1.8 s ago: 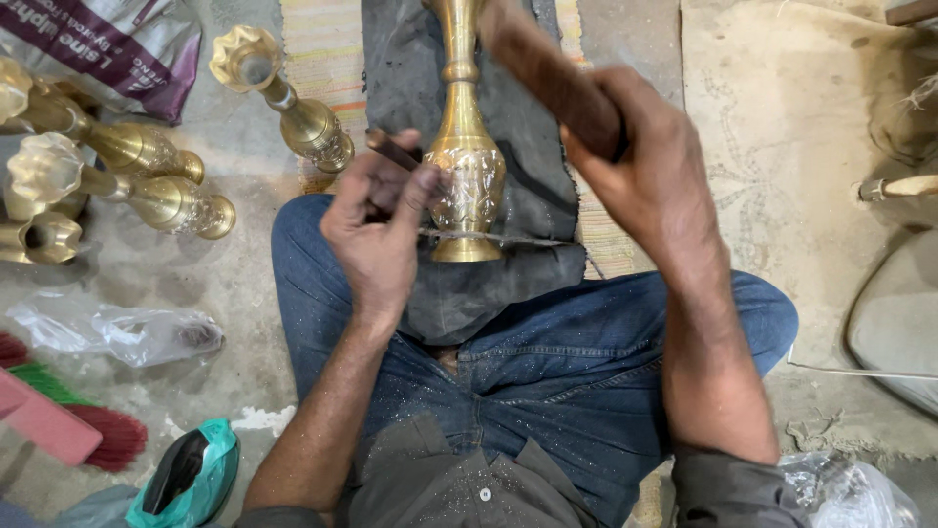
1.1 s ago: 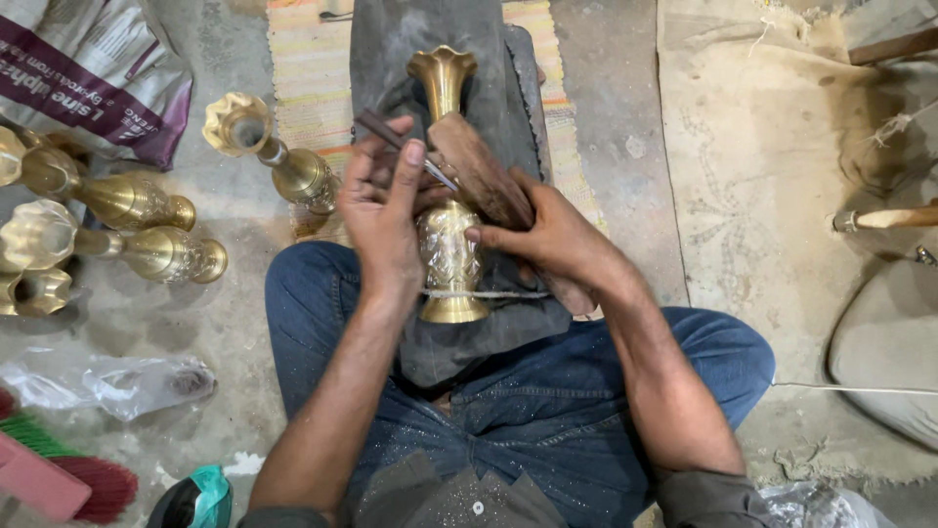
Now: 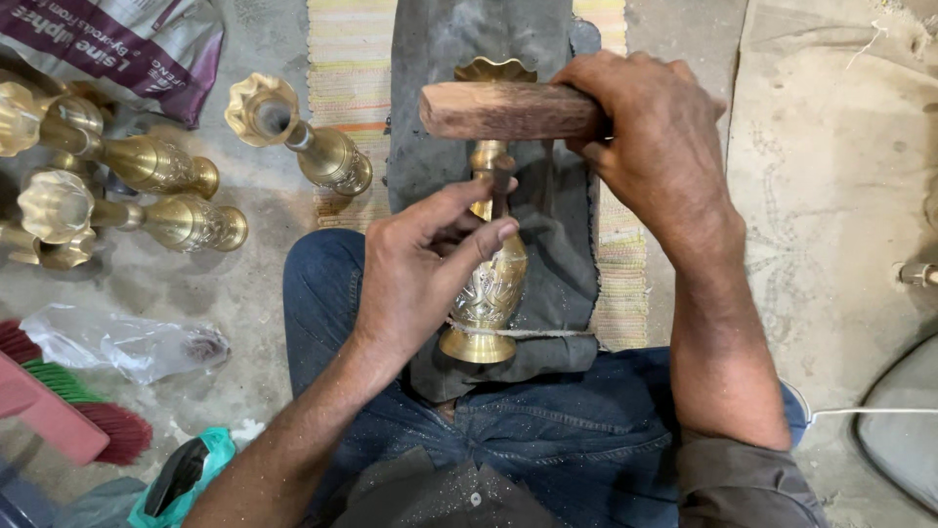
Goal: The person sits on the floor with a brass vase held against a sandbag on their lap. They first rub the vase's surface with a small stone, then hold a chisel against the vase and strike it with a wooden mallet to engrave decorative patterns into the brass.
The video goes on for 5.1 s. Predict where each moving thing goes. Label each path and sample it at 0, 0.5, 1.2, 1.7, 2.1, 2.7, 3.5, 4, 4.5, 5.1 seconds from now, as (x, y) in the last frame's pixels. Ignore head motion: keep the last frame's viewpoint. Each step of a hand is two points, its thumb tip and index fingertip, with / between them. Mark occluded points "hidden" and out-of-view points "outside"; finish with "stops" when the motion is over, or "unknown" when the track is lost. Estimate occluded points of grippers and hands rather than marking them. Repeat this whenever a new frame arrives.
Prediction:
wooden block mallet: (528, 111) (556, 117) (584, 70) (534, 134) (539, 116) (579, 83) (583, 72) (557, 116) (594, 66) (565, 105)
left hand: (508, 229)/(499, 181) (506, 228)/(495, 182) (509, 229)/(498, 182) (510, 233)/(501, 187) (507, 234)/(501, 189) (506, 233)/(505, 190) (503, 228)/(505, 180) (500, 217)/(497, 175) (506, 224)/(498, 175) (493, 238)/(483, 197)
right hand: (567, 138)/(563, 89) (583, 145)/(604, 111) (584, 148)/(603, 112) (571, 150)/(579, 108) (568, 145)/(591, 121) (558, 148)/(581, 115) (572, 148)/(595, 105) (588, 141)/(613, 111) (582, 141)/(609, 111) (609, 119)/(627, 82)

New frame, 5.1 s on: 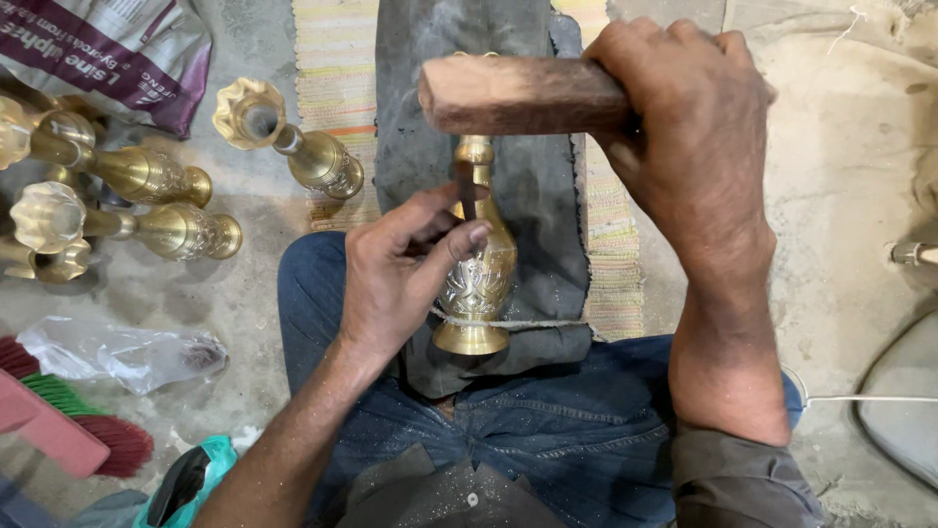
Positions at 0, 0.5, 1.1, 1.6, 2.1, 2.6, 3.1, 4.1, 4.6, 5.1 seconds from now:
wooden block mallet: (539, 95) (539, 106) (523, 128) (550, 75) (532, 115) (538, 82) (574, 57) (561, 52) (532, 90) (555, 109)
small metal chisel: (467, 199) (493, 191) (482, 209) (492, 175) (490, 177) (489, 173) (490, 175) (477, 172) (479, 173) (479, 163)
left hand: (478, 231)/(465, 190) (492, 234)/(490, 194) (491, 234)/(483, 189) (500, 206)/(500, 164) (499, 205)/(496, 166) (497, 206)/(495, 165) (497, 207)/(498, 163) (482, 203)/(490, 162) (482, 205)/(490, 161) (476, 186)/(485, 139)
right hand: (584, 108)/(597, 70) (570, 146)/(585, 108) (563, 145)/(575, 99) (579, 104)/(591, 60) (554, 132)/(573, 101) (559, 136)/(566, 93) (549, 125)/(571, 89) (553, 129)/(577, 107) (548, 132)/(560, 85) (578, 143)/(599, 109)

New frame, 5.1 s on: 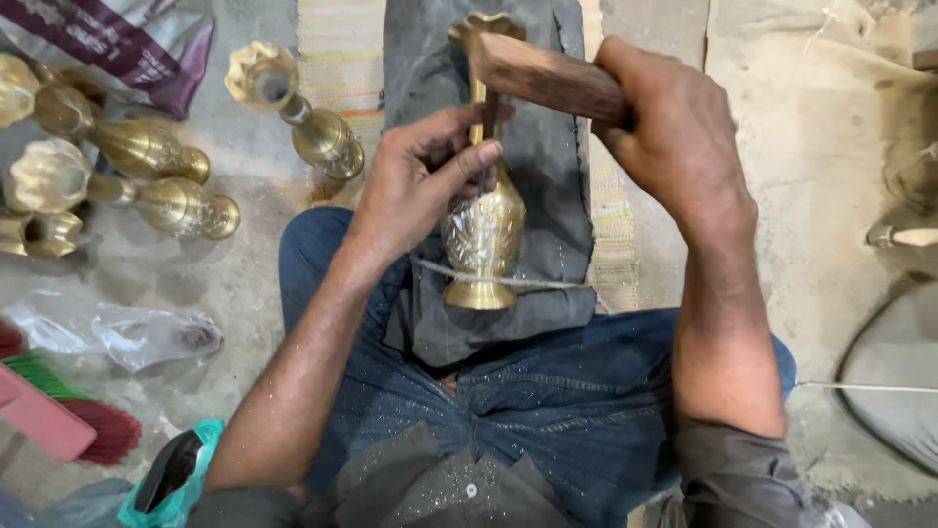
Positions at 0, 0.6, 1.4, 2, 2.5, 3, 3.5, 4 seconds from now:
wooden block mallet: (560, 81) (530, 186) (540, 185) (541, 181) (536, 180) (605, 160) (605, 173) (658, 203)
small metal chisel: (488, 129) (403, 204) (416, 199) (424, 195) (424, 194) (500, 195) (556, 221) (561, 221)
engraved brass vase: (485, 191) (480, 183) (485, 180) (486, 177) (484, 175) (493, 172) stops
left hand: (486, 150)/(494, 107) (420, 220)/(428, 207) (427, 214)/(430, 206) (434, 214)/(432, 205) (435, 213)/(429, 201) (499, 231)/(494, 195) (546, 252)/(563, 204) (544, 250)/(558, 203)
right hand: (581, 114)/(602, 79) (512, 233)/(526, 204) (516, 236)/(536, 198) (521, 234)/(533, 186) (521, 230)/(530, 203) (578, 208)/(616, 182) (611, 215)/(635, 169) (645, 213)/(665, 198)

